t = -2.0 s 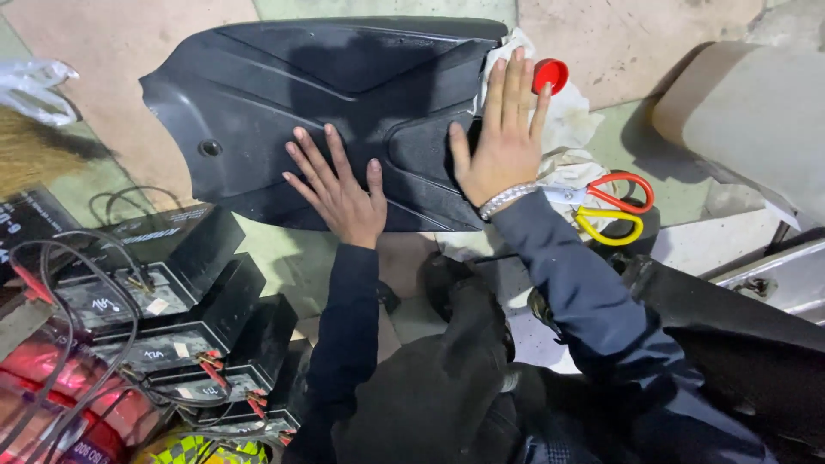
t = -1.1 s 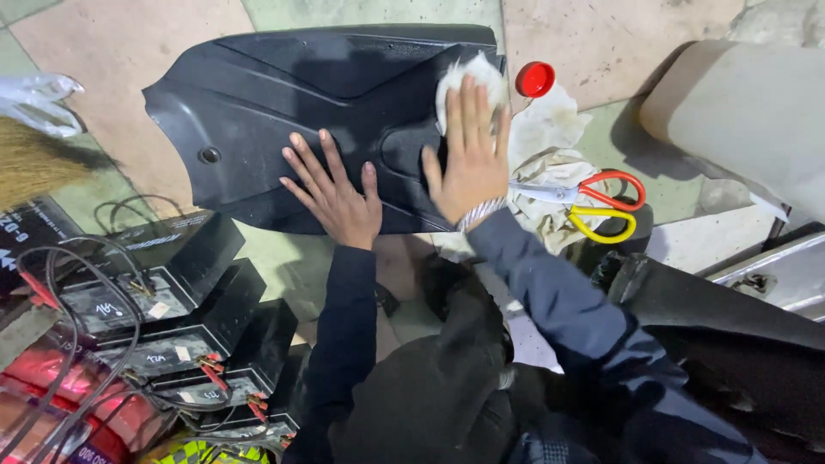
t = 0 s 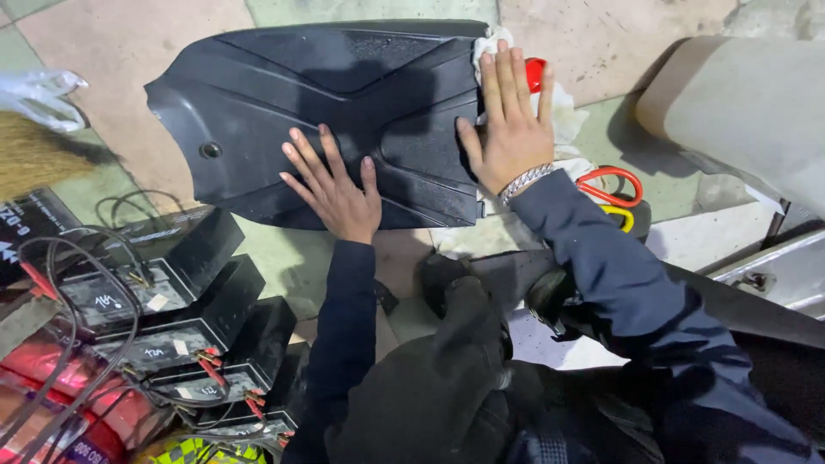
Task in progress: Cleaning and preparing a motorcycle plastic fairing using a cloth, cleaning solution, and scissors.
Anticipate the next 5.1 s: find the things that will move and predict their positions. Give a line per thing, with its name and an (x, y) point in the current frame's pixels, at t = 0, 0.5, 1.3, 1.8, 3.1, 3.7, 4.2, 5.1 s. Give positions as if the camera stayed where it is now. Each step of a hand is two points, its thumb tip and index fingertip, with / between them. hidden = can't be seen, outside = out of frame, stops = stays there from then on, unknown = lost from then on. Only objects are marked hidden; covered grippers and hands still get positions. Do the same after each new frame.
small white wiping cloth: (495, 54) (436, 53) (467, 88) (471, 101) (461, 132) (442, 154) (445, 110) (431, 201)
right hand: (444, 121)/(473, 59) (418, 143)/(412, 77) (430, 170)/(446, 113) (421, 172)/(450, 119) (414, 212)/(432, 153) (420, 208)/(432, 160) (422, 154)/(456, 100) (428, 247)/(425, 200)

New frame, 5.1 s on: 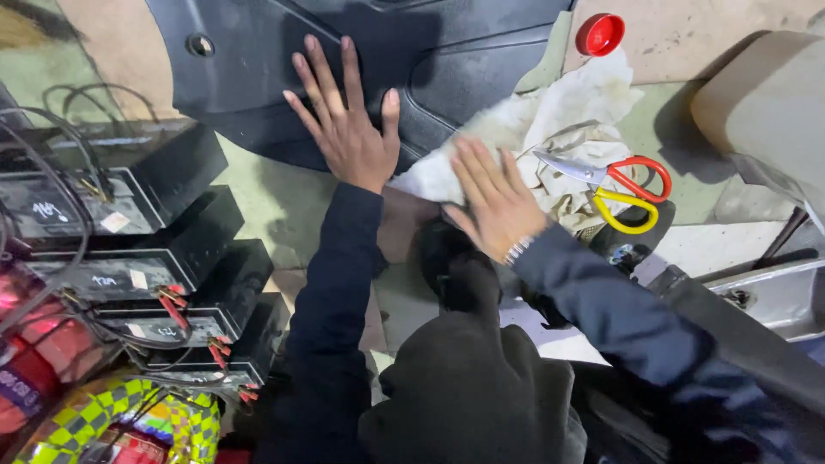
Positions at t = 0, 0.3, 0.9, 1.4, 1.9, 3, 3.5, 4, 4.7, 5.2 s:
black plastic motorcycle fairing: (355, 54) (354, 66) (354, 64) (355, 73) (356, 90) (362, 72) (353, 85) (347, 87) (336, 23) (343, 38)
small white wiping cloth: (462, 157) (473, 170) (449, 156) (470, 56) (479, 159) (465, 153) (436, 166) (317, 170) (294, 100) (267, 76)
left hand: (395, 91)/(346, 43) (399, 86)/(350, 44) (400, 89)/(352, 45) (383, 86)/(353, 42) (384, 85)/(354, 46) (384, 84)/(351, 43) (347, 173)/(332, 141) (290, 155)/(253, 124) (314, 96)/(279, 57) (244, 69)/(237, 56)
right hand: (447, 209)/(455, 155) (473, 218)/(481, 153) (463, 195)/(449, 136) (504, 61)/outside (470, 223)/(469, 178) (449, 205)/(470, 149) (434, 210)/(433, 195) (390, 121)/(390, 63) (348, 103)/outside (355, 110)/outside

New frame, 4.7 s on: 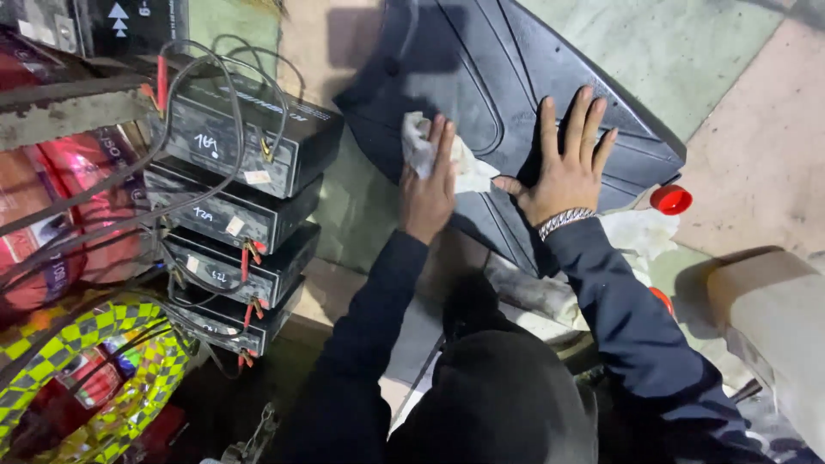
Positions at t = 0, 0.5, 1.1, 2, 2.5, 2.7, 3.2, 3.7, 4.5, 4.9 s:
small white wiping cloth: (441, 152) (430, 126) (449, 67) (474, 109) (456, 51) (502, 117) (490, 74) (519, 102) (511, 123) (514, 52)
left hand: (455, 155)/(451, 121) (417, 114)/(415, 101) (440, 77)/(436, 51) (451, 98)/(456, 80) (442, 65)/(449, 45) (479, 104)/(488, 102) (476, 82)/(477, 83) (500, 90)/(505, 87) (489, 110)/(498, 107) (491, 80)/(501, 78)

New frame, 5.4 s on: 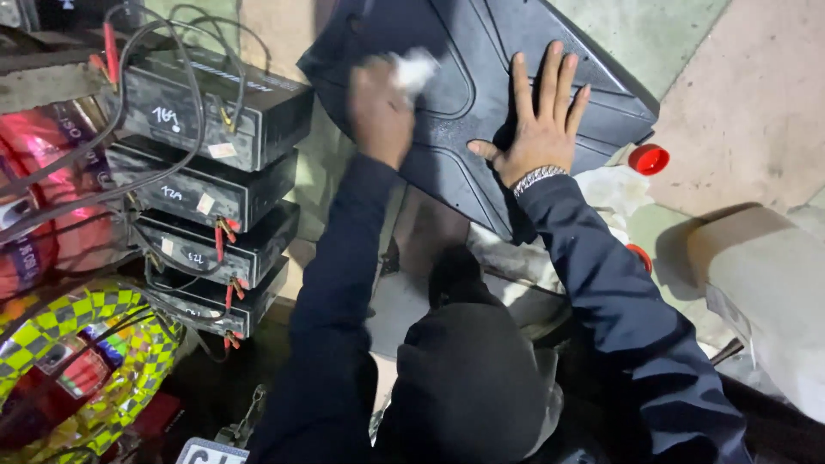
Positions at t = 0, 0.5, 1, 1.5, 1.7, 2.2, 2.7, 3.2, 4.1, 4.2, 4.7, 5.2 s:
small white wiping cloth: (411, 71) (381, 71) (424, 84) (423, 23) (428, 107) (371, 91) (375, 85) (381, 83) (421, 103) (387, 89) (383, 150) (364, 124)
left hand: (391, 78)/(387, 63) (380, 91)/(378, 76) (405, 80)/(410, 66) (421, 44)/(418, 24) (412, 114)/(409, 91) (372, 110)/(366, 104) (381, 117)/(375, 99) (380, 104)/(376, 92) (398, 113)/(397, 98) (374, 108)/(380, 98) (379, 158)/(375, 144) (381, 133)/(382, 122)
right hand: (459, 142)/(523, 57) (467, 150)/(500, 59) stops

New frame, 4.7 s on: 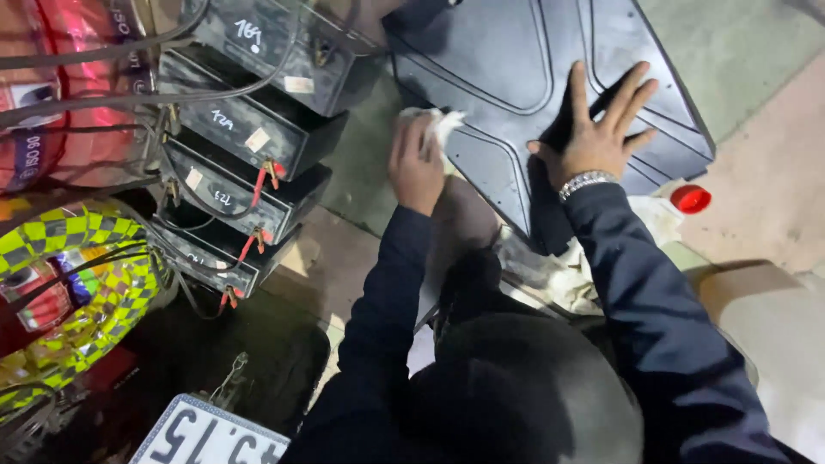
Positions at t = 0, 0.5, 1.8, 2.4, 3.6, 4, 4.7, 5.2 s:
black plastic motorcycle fairing: (548, 93) (551, 100) (549, 114) (554, 114) (541, 116) (540, 112) (543, 119) (552, 103)
small white wiping cloth: (440, 126) (428, 95) (416, 87) (438, 95) (535, 104) (457, 104) (434, 94) (458, 135)
left hand: (434, 134)/(433, 119) (444, 108)/(447, 98) (418, 95)/(420, 88) (445, 117)/(450, 109) (524, 114)/(531, 113) (462, 111)/(461, 122) (432, 90)/(426, 94) (453, 130)/(449, 125)
right hand: (527, 146)/(583, 59) (526, 147)/(578, 61) (528, 145)/(583, 64) (528, 142)/(582, 64) (554, 197)/(598, 82) (551, 198)/(598, 82) (554, 200)/(603, 86) (696, 258)/(742, 247)

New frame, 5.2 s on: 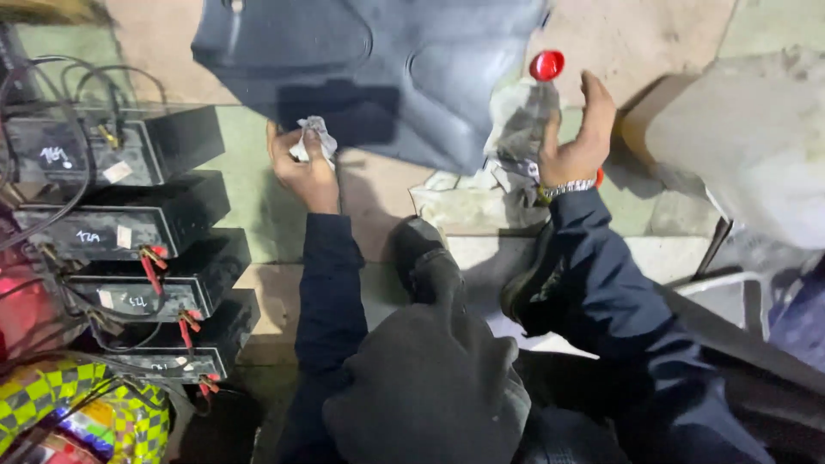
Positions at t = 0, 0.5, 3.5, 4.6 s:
black plastic motorcycle fairing: (374, 64) (384, 33) stops
red bottle cap: (547, 64) (547, 64) (566, 26) (626, 170)
scissors with red and yellow handles: (594, 178) (541, 174) (568, 136) (568, 136)
large stained white rag: (496, 180) (491, 185) outside hidden
white plastic jug: (735, 142) (735, 142) (735, 142) (689, 226)
left hand: (304, 137)/(301, 135) (503, 211)/(486, 164) (551, 41)/(569, 16) (614, 184)/(630, 145)
right hand: (565, 115)/(588, 79) (546, 218)/(570, 167) outside (709, 247)/(721, 205)

